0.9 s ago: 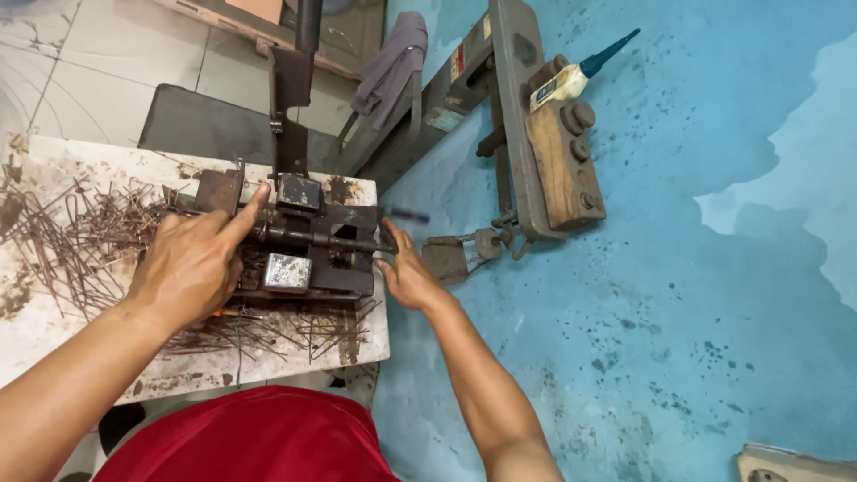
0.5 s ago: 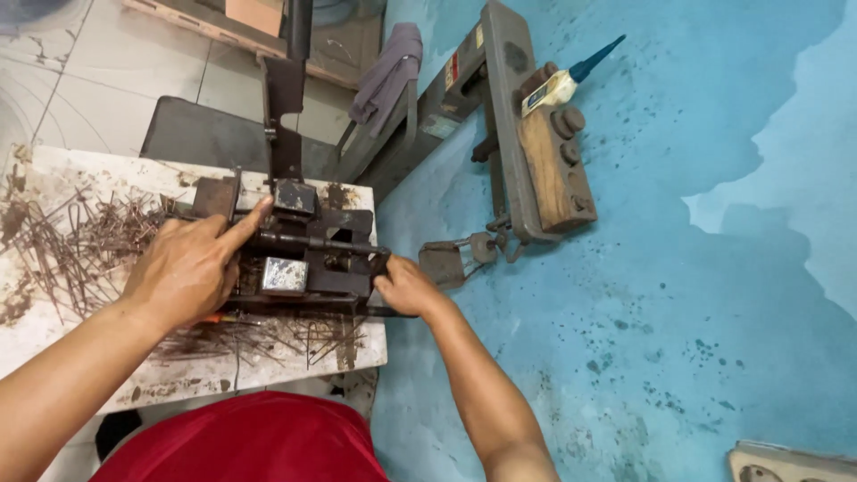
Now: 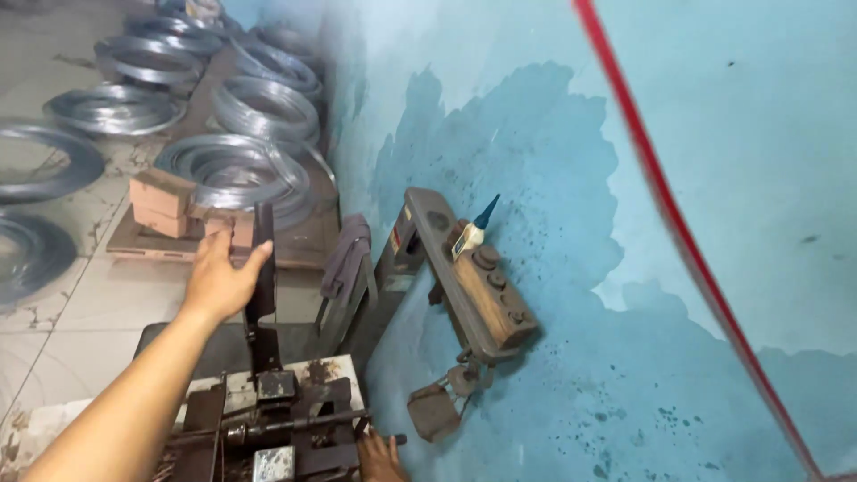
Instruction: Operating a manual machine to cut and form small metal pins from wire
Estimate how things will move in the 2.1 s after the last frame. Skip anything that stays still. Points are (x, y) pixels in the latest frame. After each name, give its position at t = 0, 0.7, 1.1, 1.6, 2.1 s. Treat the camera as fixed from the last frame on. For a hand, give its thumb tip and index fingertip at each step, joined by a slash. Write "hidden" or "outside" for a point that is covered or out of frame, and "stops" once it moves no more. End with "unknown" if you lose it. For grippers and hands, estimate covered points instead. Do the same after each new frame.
dark metal press lever with black handle: (262, 303) (275, 422) (268, 427) stops
black metal hand crank: (364, 427) (378, 442) (361, 359) (378, 398) (369, 450)
left hand: (267, 245)/(224, 229) outside outside outside outside
right hand: (347, 465)/(353, 440) outside/(397, 481) (362, 326)/(367, 312) (417, 416)/(412, 397) outside

